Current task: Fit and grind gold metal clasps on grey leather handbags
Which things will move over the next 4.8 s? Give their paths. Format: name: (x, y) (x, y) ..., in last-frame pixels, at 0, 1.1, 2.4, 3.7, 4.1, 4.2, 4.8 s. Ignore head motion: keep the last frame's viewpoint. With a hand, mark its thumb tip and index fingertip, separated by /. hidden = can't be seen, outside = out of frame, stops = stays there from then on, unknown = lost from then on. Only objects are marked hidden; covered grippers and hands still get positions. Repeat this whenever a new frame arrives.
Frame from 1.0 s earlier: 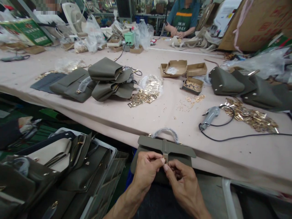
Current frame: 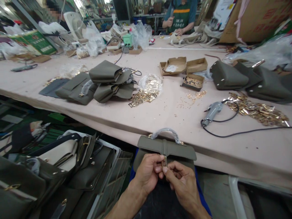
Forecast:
grey leather handbag: (165, 157) (165, 158) (158, 159) hidden hidden hidden (147, 160)
gold metal clasp: (164, 162) (165, 163) (171, 152) hidden hidden hidden (155, 139)
left hand: (166, 157)/(161, 163) (168, 159)/(163, 166) (167, 154)/(166, 145) unknown
right hand: (164, 167)/(163, 176) (163, 168)/(163, 177) (174, 151)/(169, 152) unknown

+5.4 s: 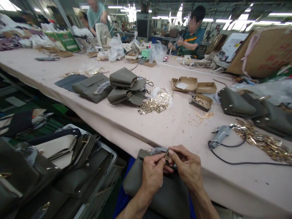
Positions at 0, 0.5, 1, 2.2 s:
right hand: (170, 151)/(168, 149) (170, 153)/(168, 151) (169, 153)/(167, 151) (170, 162)/(166, 159)

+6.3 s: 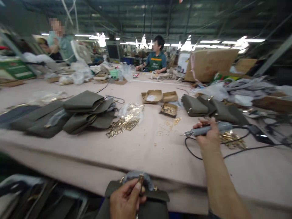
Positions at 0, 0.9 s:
grey corded rotary tool: (210, 129) (169, 176)
right hand: (211, 119)/(207, 123) (153, 161)/(155, 165)

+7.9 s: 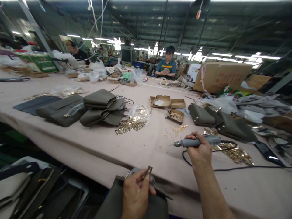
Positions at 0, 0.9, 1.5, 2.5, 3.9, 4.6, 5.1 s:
grey leather handbag: (135, 204) outside outside outside (135, 218) outside outside
gold metal clasp: (149, 171) (149, 169) (148, 171) (149, 177) (150, 173) (153, 189) outside
small gold clasp plate: (150, 170) (150, 168) (148, 169) (150, 177) (151, 171) (154, 187) hidden
grey corded rotary tool: hidden (186, 167) (181, 173) (174, 152) (189, 139) stops
left hand: (152, 173)/(152, 170) (149, 174)/(154, 170) (147, 175)/(156, 172) (147, 174)/(149, 170) (150, 177)/(154, 175) (158, 194)/(158, 193) unknown

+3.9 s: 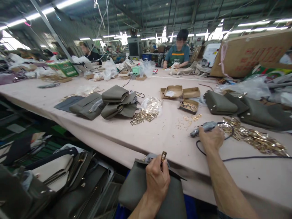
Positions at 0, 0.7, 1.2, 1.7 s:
grey leather handbag: (153, 190) (155, 203) outside hidden
gold metal clasp: (163, 156) (167, 168) outside hidden
small gold clasp plate: (164, 155) (167, 167) hidden hidden
left hand: (164, 160)/(167, 158) (172, 173)/(171, 172) unknown
right hand: (200, 126)/(212, 126) (178, 192)/(175, 175) outside unknown

